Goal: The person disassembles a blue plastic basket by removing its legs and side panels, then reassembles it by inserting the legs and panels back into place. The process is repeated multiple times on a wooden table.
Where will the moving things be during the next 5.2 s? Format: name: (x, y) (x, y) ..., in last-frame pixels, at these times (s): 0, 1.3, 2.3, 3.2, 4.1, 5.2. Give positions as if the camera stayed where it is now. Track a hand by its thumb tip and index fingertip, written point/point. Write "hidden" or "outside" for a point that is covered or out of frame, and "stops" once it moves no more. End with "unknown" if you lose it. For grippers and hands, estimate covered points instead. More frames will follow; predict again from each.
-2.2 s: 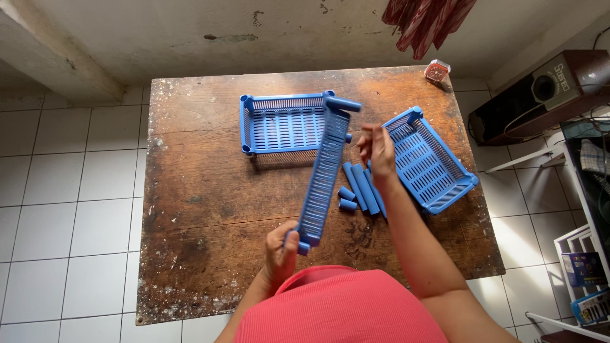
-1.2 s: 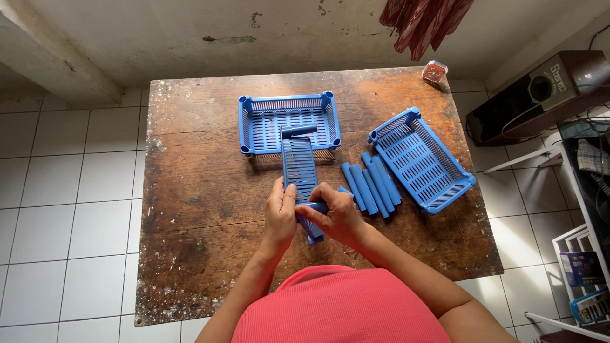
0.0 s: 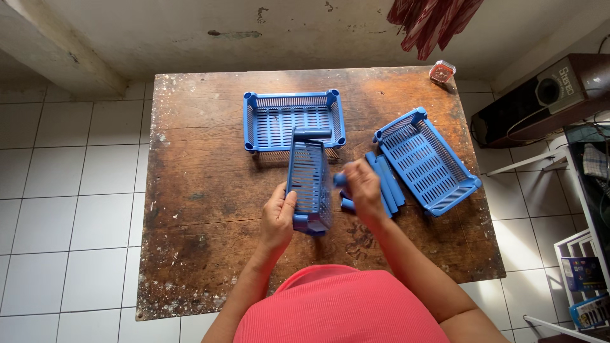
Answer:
blue plastic basket: (309, 184) (301, 171) (314, 174) (280, 196) (295, 182) (295, 175)
blue plastic basket: (293, 121) (293, 121) (293, 121) (293, 121) (293, 121) (298, 105)
short blue plastic leg: (341, 179) (374, 184) stops
short blue plastic leg: (321, 133) (310, 199) hidden (379, 169) stops
left hand: (290, 192)/(297, 181) (286, 189)/(299, 193) (272, 234)/(275, 226) (237, 232)/(247, 225) (247, 192)/(233, 177) (264, 200)/(269, 194)
right hand: (349, 170)/(346, 180) (297, 195)/(310, 198) (379, 182)/(385, 173) (353, 194)/(351, 179) (343, 142)/(352, 133) (364, 135)/(366, 134)

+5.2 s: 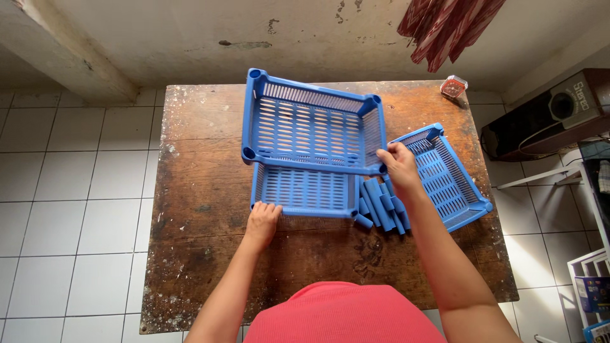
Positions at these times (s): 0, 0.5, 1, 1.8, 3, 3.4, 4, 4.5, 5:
blue plastic basket: (306, 189) (298, 136) (302, 136) (302, 147) stops
blue plastic basket: (315, 124) (329, 181) (321, 194) (298, 207) (307, 211) (303, 198) (312, 208) stops
short blue plastic leg: (364, 221) hidden hidden (360, 216) (371, 216) (336, 191) (347, 204) (338, 205) (334, 215)
left hand: (274, 213)/(279, 207) (251, 157)/(282, 157) (257, 175)/(258, 167) (247, 219)/(243, 200) (311, 240)/(321, 232) (329, 221)/(324, 206) (313, 209)/(322, 203) (312, 206)/(321, 202) (303, 197)/(316, 199)
right hand: (378, 151)/(380, 150) (389, 199)/(389, 199) (381, 205)/(382, 204) (363, 209)/(365, 207) (365, 211)/(365, 205) (338, 200)/(332, 182) (345, 215)/(339, 195) (333, 217)/(329, 199) (331, 224)/(327, 207)

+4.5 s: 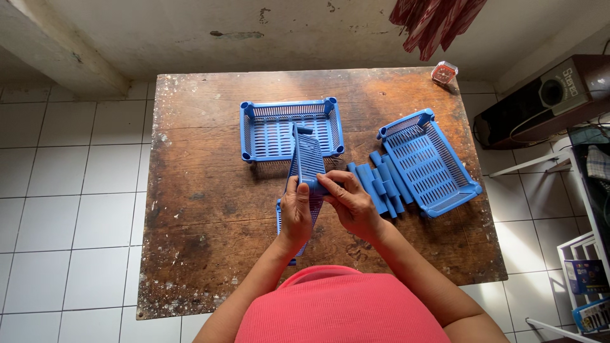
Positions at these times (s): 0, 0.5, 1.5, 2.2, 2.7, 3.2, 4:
blue plastic basket: (303, 186) (305, 190) (311, 196) (314, 193) (315, 190) (293, 150) (319, 170)
short blue plastic leg: (384, 172) (384, 172) (385, 173) (335, 190) (340, 196) (326, 219) (327, 240)
short blue plastic leg: (329, 186) (325, 195) (322, 256) (322, 259) (331, 259) (333, 194) hidden
left hand: (303, 187)/(313, 185) (295, 178)/(308, 182) (305, 189)/(306, 179) (305, 195)/(314, 196) (317, 210)/(319, 199) (296, 168)/(303, 161) (324, 209)/(321, 184)
right hand: (324, 198)/(320, 179) (321, 204)/(318, 186) (373, 180)/(382, 176) (341, 195)/(335, 185) (332, 201)/(330, 192) (319, 233)/(317, 220) (327, 206)/(337, 159)

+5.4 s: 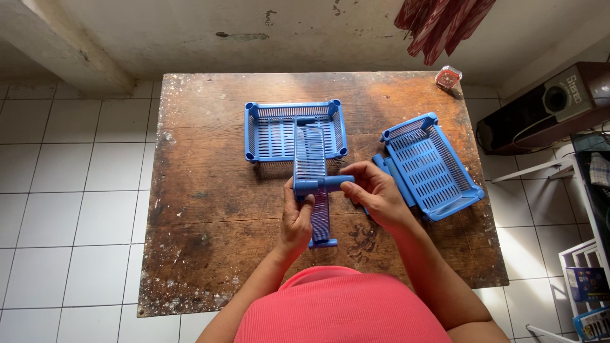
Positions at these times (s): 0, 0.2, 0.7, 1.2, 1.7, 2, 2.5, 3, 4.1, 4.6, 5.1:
blue plastic basket: (311, 179) (311, 180) (315, 181) (307, 188) (307, 170) (308, 180) (300, 176) (306, 178) (290, 181) (302, 203) (298, 202)
short blue plastic leg: (339, 180) (334, 182) (333, 189) (336, 221) (321, 233) (326, 244) (319, 238) (322, 247) (323, 246) hidden hidden
short blue plastic leg: (330, 243) (331, 241) (336, 239) (324, 168) (320, 103) (310, 114) (291, 113) (301, 111) hidden hidden hidden
short blue plastic leg: (307, 120) (302, 122) (304, 123) (285, 135) hidden hidden hidden hidden hidden hidden hidden
short blue plastic leg: (353, 193) (353, 193) (353, 193) (353, 193) (353, 193) (350, 192) (346, 171) (336, 188) (336, 150) hidden hidden
left hand: (310, 196)/(305, 176) (312, 202)/(308, 180) (305, 202)/(317, 183) (283, 161)/(299, 153) (301, 192)/(299, 179) (307, 211)/(305, 200) (306, 207)/(302, 186) (314, 215)/(308, 189) (331, 208)/(311, 164) (252, 212)/(221, 194) (251, 222)/(244, 210)
right hand: (344, 185)/(341, 174) (340, 186)/(335, 174) (334, 195)/(330, 182) (335, 234)/(330, 216) (378, 189)/(379, 184) (347, 202)/(352, 191) (348, 176)/(340, 169) (344, 184)/(337, 182) (320, 234)/(333, 168) (355, 210)/(343, 191) (349, 176)/(356, 162)

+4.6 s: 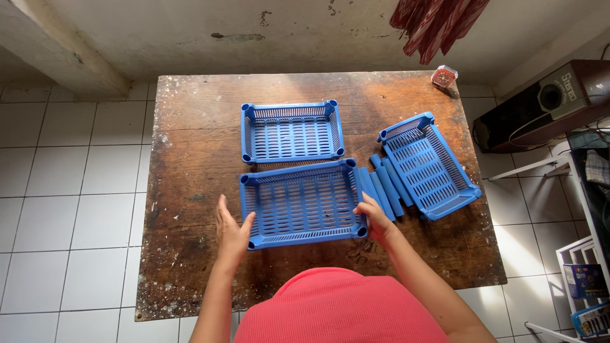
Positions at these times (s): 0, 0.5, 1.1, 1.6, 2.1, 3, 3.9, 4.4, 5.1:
blue plastic basket: (292, 132) (292, 132) (288, 124) (291, 161) (297, 180) (311, 123) (306, 125) stops
long blue plastic tube: (369, 188) (369, 188) (369, 188) (369, 188) (369, 188) hidden (361, 179) (364, 177) (350, 161)
left hand: (252, 213)/(221, 195) (251, 223)/(244, 210) (259, 230)/(251, 223) (263, 227)/(257, 216) (266, 228)/(253, 208) (257, 219)/(245, 206) (254, 229)/(248, 221) stops
right hand: (355, 210)/(343, 191) (350, 177)/(357, 162) (320, 150)/(320, 148) (338, 192)/(333, 184) (339, 207)/(334, 203) (342, 154)/(340, 149) (358, 191)/(367, 180) (363, 184)/(371, 174) (350, 164)/(357, 156)

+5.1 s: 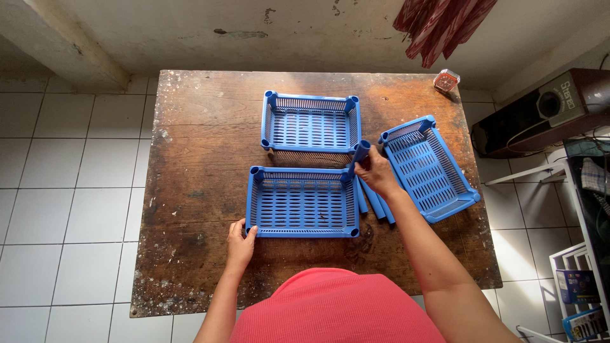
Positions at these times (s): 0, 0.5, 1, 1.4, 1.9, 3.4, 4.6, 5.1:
blue plastic basket: (302, 202) (302, 202) (302, 202) (302, 202) (302, 202) (302, 202) (302, 188) (303, 186)
long blue plastic tube: (374, 198) (374, 198) (377, 189) (386, 169) (278, 145) (256, 161) (250, 148) (250, 147)
long blue plastic tube: (360, 193) (360, 193) (360, 193) (360, 193) hidden hidden (372, 199) (370, 206)
left hand: (255, 227)/(249, 220) (255, 226)/(249, 220) (256, 225)/(249, 220) (255, 225)/(249, 219) (257, 225)/(251, 220) (258, 223)/(252, 218) (255, 208)/(252, 213) (255, 208)/(253, 213)
right hand: (355, 163)/(362, 156) (355, 170)/(363, 167) (368, 192)/(374, 184) (378, 180)/(389, 176) (272, 158)/(277, 149) (345, 175)/(350, 170) (354, 212)/(358, 204) (355, 215)/(358, 207)

